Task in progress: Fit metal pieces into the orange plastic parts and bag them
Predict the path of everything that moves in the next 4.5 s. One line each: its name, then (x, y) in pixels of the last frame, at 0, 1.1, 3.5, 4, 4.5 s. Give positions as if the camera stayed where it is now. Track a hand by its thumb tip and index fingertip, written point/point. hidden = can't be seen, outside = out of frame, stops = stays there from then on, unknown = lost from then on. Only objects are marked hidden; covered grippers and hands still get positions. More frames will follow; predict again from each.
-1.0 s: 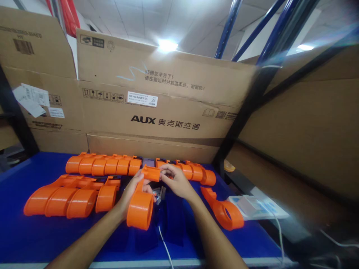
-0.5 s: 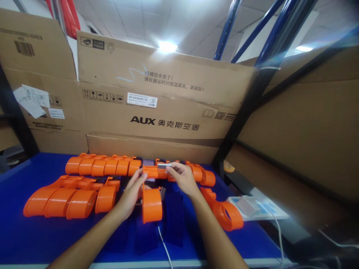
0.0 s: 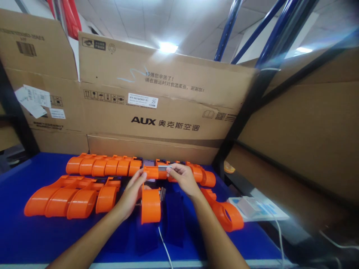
orange plastic tape dispenser: (150, 198) (147, 198) (137, 194) stops
thin metal blade: (163, 170) (162, 171) (144, 163) stops
left hand: (147, 172)/(148, 168) (146, 173)/(148, 170) (136, 167)/(135, 179) (138, 168)/(136, 179) (139, 168)/(141, 171)
right hand: (167, 168)/(168, 172) (169, 167)/(170, 169) (157, 189)/(155, 191) (156, 191)/(156, 192) (163, 174)/(161, 170)

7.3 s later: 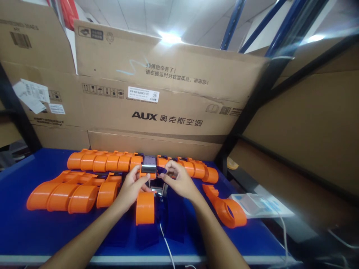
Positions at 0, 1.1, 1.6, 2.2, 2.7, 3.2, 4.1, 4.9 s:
orange plastic tape dispenser: (145, 200) (146, 202) (146, 202) (142, 209) (147, 208) (147, 205) (151, 213) (156, 201)
dark blue plastic piece: (162, 171) (157, 178) (156, 179) (157, 178) (158, 177) (154, 174) (156, 180) (146, 177)
translucent blue plastic cover: hidden hidden hidden hidden hidden hidden (173, 192) (164, 177)
left hand: (151, 173)/(148, 168) (152, 175)/(150, 168) (153, 175)/(150, 168) (154, 177)/(152, 163) (157, 182)/(159, 170) (154, 176)/(159, 174) (155, 185)/(161, 176) (147, 179)/(150, 170)
right hand: (161, 174)/(166, 173) (157, 179)/(162, 182) (154, 180)/(161, 183) (164, 172)/(160, 162) (161, 170)/(162, 168) (172, 163)/(170, 168) (177, 179)/(174, 177) (166, 172)/(167, 171)

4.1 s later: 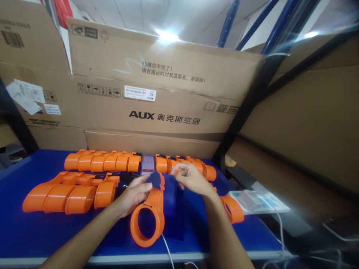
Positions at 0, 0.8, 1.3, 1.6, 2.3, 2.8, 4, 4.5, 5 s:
orange plastic tape dispenser: (149, 212) (154, 200) (160, 185) (160, 184) (147, 172) (146, 170) (151, 170) (152, 193) (148, 190)
dark blue plastic piece: (154, 179) (144, 176) (144, 174) (144, 175) hidden hidden hidden hidden hidden
translucent blue plastic cover: (171, 191) (162, 175) (161, 170) (161, 170) (157, 175) (157, 176) (162, 170) (154, 171) hidden
left hand: (153, 183)/(159, 175) (144, 178)/(147, 169) (147, 176)/(141, 162) (147, 177)/(140, 162) (144, 174)/(137, 159) (145, 172)/(137, 161) (136, 169)/(139, 158) (143, 172)/(145, 163) (136, 165)/(138, 167)
right hand: (175, 177)/(172, 175) (163, 171)/(164, 170) (163, 176)/(160, 165) (162, 176)/(159, 165) (156, 183)/(157, 161) (156, 184)/(155, 163) (161, 177)/(161, 158) (164, 171)/(155, 166) (157, 203)/(144, 186)

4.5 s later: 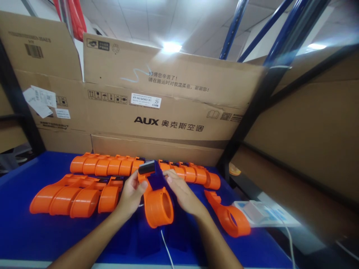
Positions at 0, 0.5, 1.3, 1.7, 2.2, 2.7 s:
orange plastic tape dispenser: (155, 200) (151, 197) (201, 203) (202, 205) (205, 208) (205, 208)
left hand: (148, 178)/(149, 169) (140, 170)/(142, 172) (146, 174)/(146, 177) stops
right hand: (168, 177)/(158, 172) (160, 210)/(148, 192) (214, 217)/(199, 192) (209, 224)/(199, 193) (202, 180)/(195, 163) (207, 175)/(199, 161)

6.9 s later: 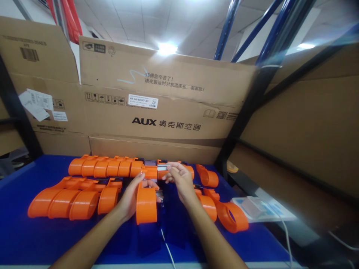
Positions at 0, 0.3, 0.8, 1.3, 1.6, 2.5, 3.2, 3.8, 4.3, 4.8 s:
orange plastic tape dispenser: (146, 198) (148, 199) (150, 198) (149, 199) (144, 198) (143, 200) (131, 189) (136, 192) (148, 202) (150, 205)
thin metal blade: (162, 168) (162, 169) (161, 167) (160, 169) (160, 170) (152, 168) (134, 159) (140, 161) hidden hidden
left hand: (146, 172)/(156, 187) (147, 172)/(157, 188) (147, 173)/(152, 182) (147, 171)/(153, 183) (145, 170)/(155, 188) (142, 170)/(150, 187) (125, 165)/(139, 177) (133, 166)/(144, 179) (147, 173)/(149, 175) (152, 179)/(151, 175)
right hand: (167, 166)/(167, 164) (167, 166)/(168, 164) (164, 167)/(166, 165) (164, 167)/(165, 168) (166, 167)/(165, 166) (160, 170)/(157, 173) (148, 200)/(147, 191) (162, 174)/(163, 171) (166, 170)/(166, 166) (159, 175)/(159, 171)

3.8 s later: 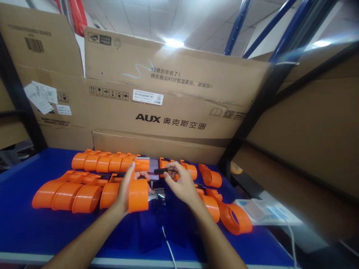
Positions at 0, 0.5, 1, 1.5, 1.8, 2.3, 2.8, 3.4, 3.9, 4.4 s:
orange plastic tape dispenser: (139, 189) (150, 199) (152, 202) (150, 201) (149, 202) (150, 202) (149, 202) (149, 201) (150, 202) (161, 191)
dark metal clip: (160, 171) (163, 167) (155, 171) (152, 170) (152, 170) (152, 169) (152, 170) (152, 169) (151, 170) (163, 164)
left hand: (136, 162)/(147, 176) (150, 171)/(151, 172) (154, 176)/(154, 173) (152, 176)/(150, 173) (152, 176)/(151, 172) (152, 175)/(151, 172) (152, 176)/(151, 172) (152, 175)/(151, 173) (153, 176)/(151, 173) (165, 168)/(162, 165)
right hand: (165, 172)/(166, 169) (169, 168)/(169, 164) (162, 173)/(162, 169) (168, 177)/(166, 178) (167, 188)/(166, 187) (168, 187)/(167, 187) (166, 189)/(165, 186) (166, 187)/(165, 184) (162, 174)/(163, 165) (174, 165)/(172, 156)

